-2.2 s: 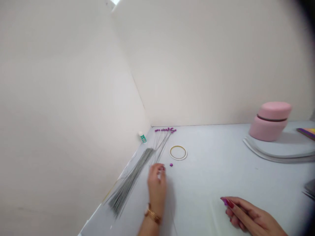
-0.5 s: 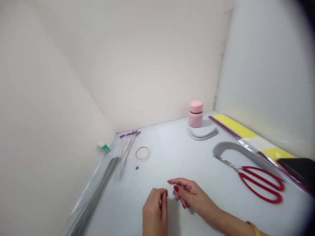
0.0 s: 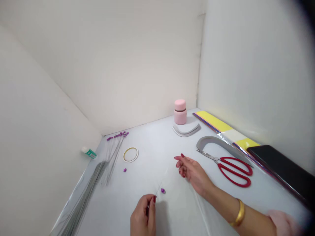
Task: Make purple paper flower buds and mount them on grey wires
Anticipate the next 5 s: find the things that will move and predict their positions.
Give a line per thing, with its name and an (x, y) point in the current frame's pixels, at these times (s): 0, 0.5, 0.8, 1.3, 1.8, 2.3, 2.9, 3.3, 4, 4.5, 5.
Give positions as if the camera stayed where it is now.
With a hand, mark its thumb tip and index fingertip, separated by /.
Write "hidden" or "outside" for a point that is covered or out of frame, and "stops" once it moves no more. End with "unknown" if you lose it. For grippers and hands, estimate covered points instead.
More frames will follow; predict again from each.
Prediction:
purple paper flower bud: (163, 191) (163, 191) (162, 192) (164, 185) (164, 186) (165, 183) (166, 184) (166, 187) (166, 187) (165, 183) (166, 183)
thin grey wire: (164, 177) (192, 151) (188, 164) (178, 190) (177, 189) (180, 189) (180, 190) (179, 192) (180, 193) (181, 192) (180, 190)
left hand: (155, 199)/(158, 201) (150, 209)/(154, 216) (158, 193)/(162, 189) (161, 187)/(167, 185) (162, 188)/(166, 187) (162, 190)/(165, 180) (163, 191)/(168, 186) (165, 192)/(168, 192) (165, 190)/(168, 194) (163, 190)/(167, 185) (163, 189)/(167, 185)
right hand: (179, 157)/(174, 162) (195, 143)/(195, 148) (192, 150)/(188, 152) (164, 181)/(169, 190) (164, 183)/(169, 191) (166, 180)/(169, 188) (165, 182)/(169, 191) (164, 184)/(170, 193) (165, 181)/(170, 190) (166, 181)/(168, 189) (168, 185)/(165, 188)

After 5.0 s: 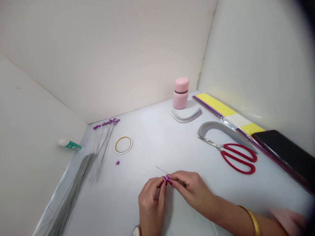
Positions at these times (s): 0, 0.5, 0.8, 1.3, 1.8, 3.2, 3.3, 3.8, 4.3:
left hand: (163, 184)/(168, 181) (165, 186)/(168, 192) (165, 185)/(166, 191) (165, 186)/(168, 188) (164, 185)/(167, 180) (164, 184)/(167, 184) (164, 183)/(168, 184) (165, 185)/(169, 183) (165, 187)/(169, 188)
right hand: (170, 180)/(166, 183) (170, 184)/(166, 192) (169, 183)/(165, 191) (170, 181)/(168, 190) (170, 181)/(169, 186) (170, 179)/(164, 180) (170, 180)/(165, 183) (170, 179)/(168, 183) (172, 183)/(164, 183)

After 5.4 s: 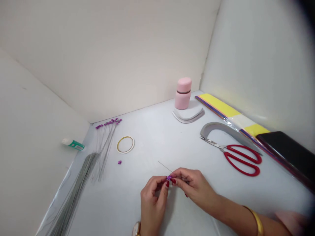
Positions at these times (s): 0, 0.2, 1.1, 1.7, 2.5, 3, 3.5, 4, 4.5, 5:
purple paper flower bud: (169, 178) (168, 179) (171, 182) (170, 181) (171, 181) (172, 182) (173, 184) (173, 187) (171, 185) (172, 188)
thin grey wire: (186, 181) (185, 183) (186, 188) (186, 189) (187, 190) (185, 190) (196, 208) (200, 212) (191, 204) (192, 203)
left hand: (166, 184)/(169, 181) (167, 184)/(170, 183) (169, 187)/(175, 188) (168, 185)/(170, 179) (168, 185)/(174, 179) (169, 187)/(178, 188) (169, 187)/(177, 188) (172, 190)/(176, 185) (167, 187)/(169, 178) (171, 190)/(176, 189)
right hand: (172, 179)/(170, 182) (172, 181)/(169, 183) (169, 179)/(173, 184) (170, 177)/(172, 184) (172, 177)/(175, 185) (172, 179)/(175, 184) (172, 184)/(173, 188) (174, 186)/(175, 189) (172, 184)/(174, 190) (172, 184)/(177, 190)

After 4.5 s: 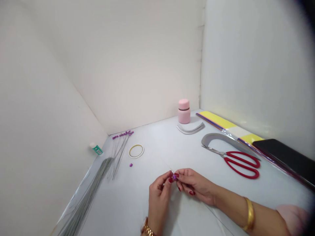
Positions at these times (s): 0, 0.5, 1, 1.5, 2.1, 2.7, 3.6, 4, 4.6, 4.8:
purple paper flower bud: (174, 177) (174, 179) (173, 179) (169, 176) (165, 179) (165, 179) (169, 177) (168, 178) (169, 176) (169, 176)
thin grey wire: (191, 191) (191, 190) (189, 188) (189, 188) (186, 169) (192, 183) (183, 184) (182, 183) (182, 173) (183, 169)
left hand: (171, 179)/(173, 172) (174, 180)/(178, 181) (173, 180)/(177, 184) (168, 178)/(170, 179) (167, 179)/(166, 182) (166, 178)/(165, 181) (170, 175)/(169, 176) stops
right hand: (175, 174)/(176, 182) (174, 173)/(179, 183) (173, 173)/(178, 181) (174, 170)/(172, 178) (194, 169)/(190, 176) (192, 179)/(189, 184) (177, 175)/(177, 180) (175, 178)/(173, 184) (177, 169)/(177, 175) (177, 162)/(179, 165)

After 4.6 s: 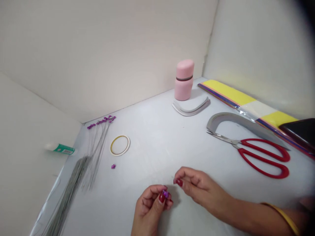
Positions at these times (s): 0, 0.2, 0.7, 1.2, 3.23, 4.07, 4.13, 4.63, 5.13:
purple paper flower bud: (166, 194) (166, 193) (166, 195) (168, 195) hidden (169, 199) (169, 199) (170, 201) (173, 202)
thin grey wire: (185, 186) (186, 178) (185, 199) (184, 199) (177, 202) (175, 199) (175, 199) (175, 201) (177, 203)
right hand: (177, 181)/(177, 188) (177, 167)/(179, 170) (176, 199)/(172, 208) (177, 199)/(171, 208) (181, 202)/(181, 212) (179, 198)/(179, 211) (179, 199)/(180, 212) (180, 201)/(183, 212) (184, 207)/(180, 215)

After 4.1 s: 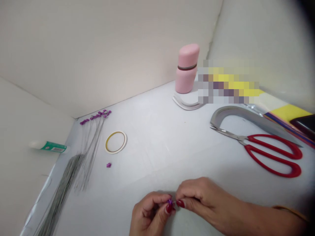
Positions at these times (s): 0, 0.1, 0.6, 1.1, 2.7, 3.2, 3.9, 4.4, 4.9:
purple paper flower bud: (170, 203) (170, 202) (171, 204) (173, 205) hidden (173, 203) (158, 206) (161, 215) (157, 214)
thin grey wire: (176, 202) (176, 202) (176, 203) (178, 205) (178, 199) (178, 201) (175, 198) (175, 205) (178, 212)
left hand: (171, 203)/(171, 201) (171, 204)/(171, 201) (172, 205)/(172, 207) (172, 206)/(175, 213) unknown
right hand: (180, 201)/(181, 214) (180, 202)/(182, 215) (182, 204)/(185, 215) (186, 210)/(182, 218) (179, 198)/(184, 211) (179, 199)/(177, 206) (177, 194)/(180, 205) (174, 206)/(177, 208) (177, 205)/(181, 212)

